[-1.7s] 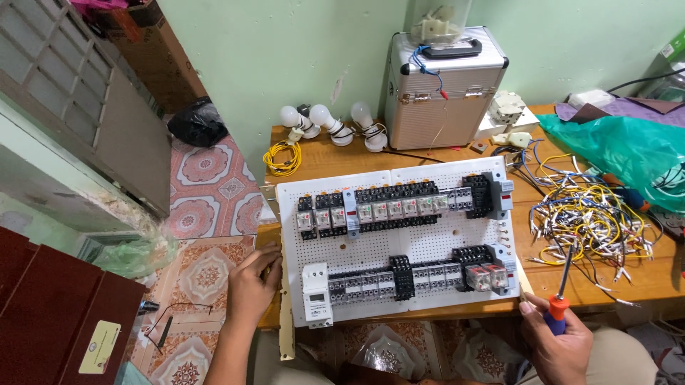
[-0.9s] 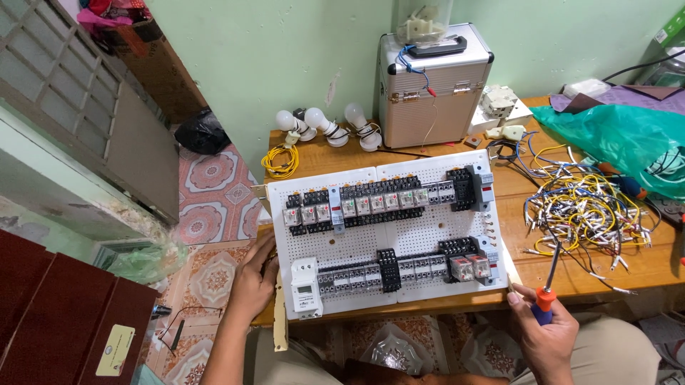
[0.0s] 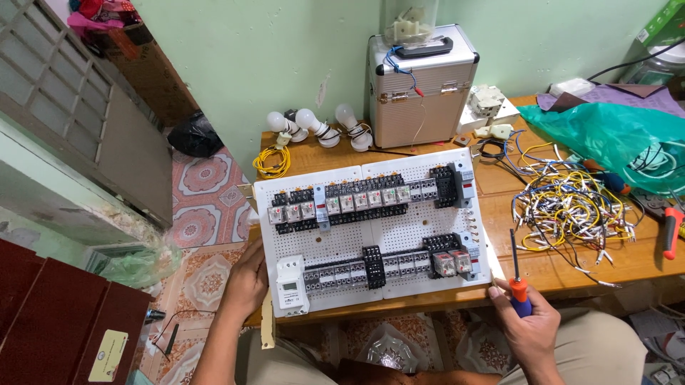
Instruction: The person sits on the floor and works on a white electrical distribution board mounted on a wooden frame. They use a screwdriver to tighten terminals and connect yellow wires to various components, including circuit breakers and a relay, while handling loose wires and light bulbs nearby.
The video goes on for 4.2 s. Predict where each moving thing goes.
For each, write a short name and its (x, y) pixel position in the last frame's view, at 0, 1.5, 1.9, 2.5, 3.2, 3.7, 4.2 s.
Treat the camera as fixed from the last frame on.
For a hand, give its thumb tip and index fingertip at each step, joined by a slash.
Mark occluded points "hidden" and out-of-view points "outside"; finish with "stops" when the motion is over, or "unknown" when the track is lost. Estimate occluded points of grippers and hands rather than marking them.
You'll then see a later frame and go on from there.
blue and orange screwdriver: (518, 287) (626, 317) (608, 317) outside outside outside (436, 374)
left hand: (270, 257)/(277, 238) (240, 266)/(232, 250) (344, 308)/(347, 300) (429, 371)/(440, 377) outside (322, 365)/outside outside/(397, 358)
right hand: (494, 290)/(497, 281) (596, 308)/(591, 311) (584, 316)/(581, 313) outside/(421, 367) outside/(328, 377) outside/(365, 368) outside/(428, 359)

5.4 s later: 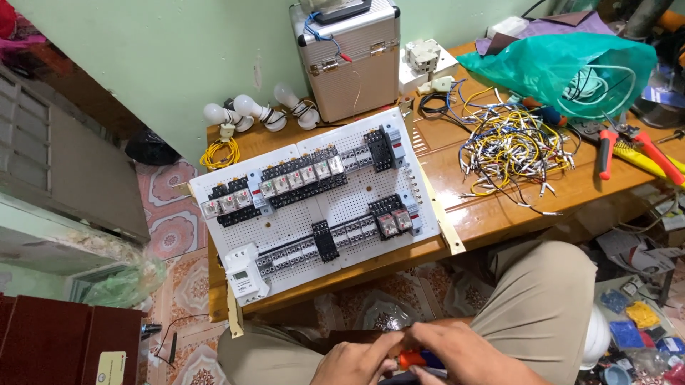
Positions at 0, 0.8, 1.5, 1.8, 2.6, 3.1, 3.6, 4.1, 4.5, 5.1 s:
blue and orange screwdriver: (411, 359) (485, 278) (472, 277) (468, 271) (460, 247) (463, 255) (474, 273) (459, 267) (452, 246) (466, 242)
left hand: (394, 369)/(403, 338) (423, 246)/(424, 235) (425, 247)/(430, 238) (418, 244)/(404, 221) (420, 230)/(406, 197) (419, 232)/(407, 198) (389, 234)/(403, 196) (410, 237)/(407, 199) (411, 239)/(405, 197) (417, 230)/(393, 189)
right hand: (410, 369)/(419, 353) (495, 292)/(495, 283) (481, 299)/(475, 289) (476, 290)/(474, 284) (466, 266)/(467, 253) (472, 273)/(473, 263) (482, 293)/(481, 286) (470, 285)/(476, 286) (457, 263)/(459, 252) (478, 260)/(485, 234)

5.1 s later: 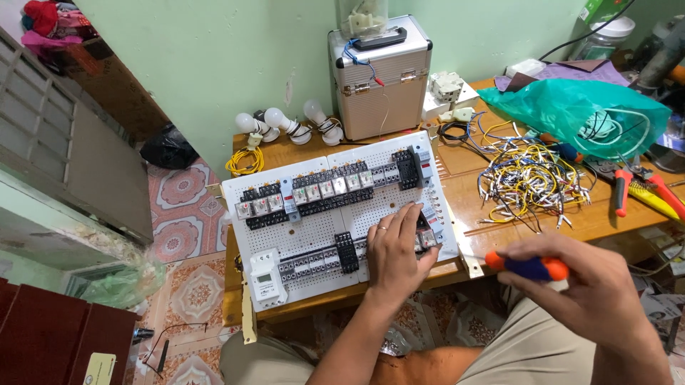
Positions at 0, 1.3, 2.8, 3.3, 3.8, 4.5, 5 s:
blue and orange screwdriver: (496, 260) (486, 151) (469, 215) (466, 217) (475, 179) (468, 148) (441, 157)
grey circuit breaker module: (435, 228) (475, 171) (460, 156) stops
grey circuit breaker module: (424, 164) (424, 164) (424, 164) (424, 164) (424, 164) (424, 164) (461, 155)
left hand: (439, 248)/(419, 205) (426, 307)/(420, 289) (408, 303)/(409, 289) (427, 199)/(426, 173) (417, 187)/(418, 141) (421, 186)/(419, 137) (422, 174)/(425, 138)
right hand: (507, 279)/(516, 253) (483, 168)/(487, 155) (460, 230)/(475, 218) (455, 228)/(469, 218) (454, 171)/(466, 173) (453, 160)/(464, 150) (429, 167)/(441, 161)

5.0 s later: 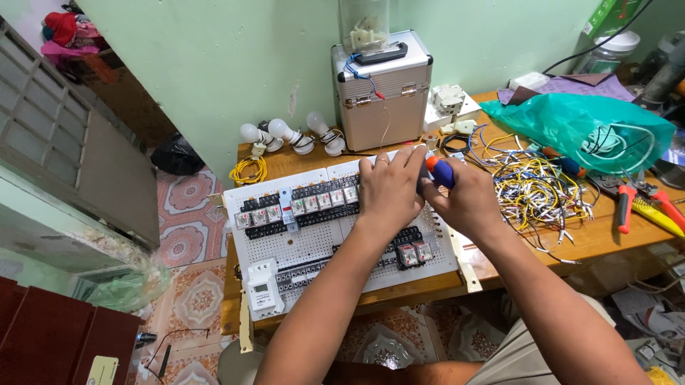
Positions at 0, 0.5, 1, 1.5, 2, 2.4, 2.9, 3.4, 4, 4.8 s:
blue and orange screwdriver: (439, 172) (508, 150) (480, 156) (478, 153) (473, 158) (451, 168) (450, 165) (477, 150) (457, 152) (422, 278)
grey circuit breaker module: (460, 170) (460, 170) (460, 170) (460, 170) (452, 173) (445, 180) (451, 175) (457, 170) (454, 167) (451, 164)
grey circuit breaker module: (462, 169) (493, 163) (476, 173) (469, 170) (464, 169) (465, 168) (466, 167) (467, 166) (464, 164) (460, 161)
left hand: (420, 189)/(423, 154) (299, 199)/(283, 182) (285, 205)/(277, 198) (282, 205)/(279, 202) (282, 205)/(279, 202) (283, 205)/(278, 202) (282, 207)/(278, 201) (283, 208)/(279, 202) (284, 207)/(279, 203) (271, 219)/(271, 203)
right hand: (428, 182)/(439, 176) (503, 168)/(513, 163) (481, 173)/(491, 169) (479, 170)/(489, 167) (453, 173)/(481, 172) (435, 194)/(460, 166) (441, 181)/(462, 170) (465, 162)/(477, 172) (449, 170)/(469, 158) (428, 324)/(419, 279)

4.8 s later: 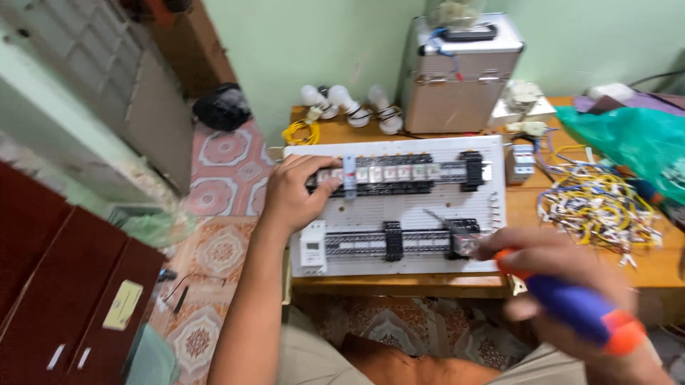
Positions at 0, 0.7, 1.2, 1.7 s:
blue and orange screwdriver: (512, 262) (380, 245) (433, 116) (409, 114)
left hand: (336, 180)/(338, 164) (351, 195)/(349, 151) (358, 207)/(349, 150) (358, 204)/(355, 138)
right hand: (513, 307)/(506, 263) (371, 267)/(370, 242) (440, 113)/(439, 109) (409, 125)/(411, 109)

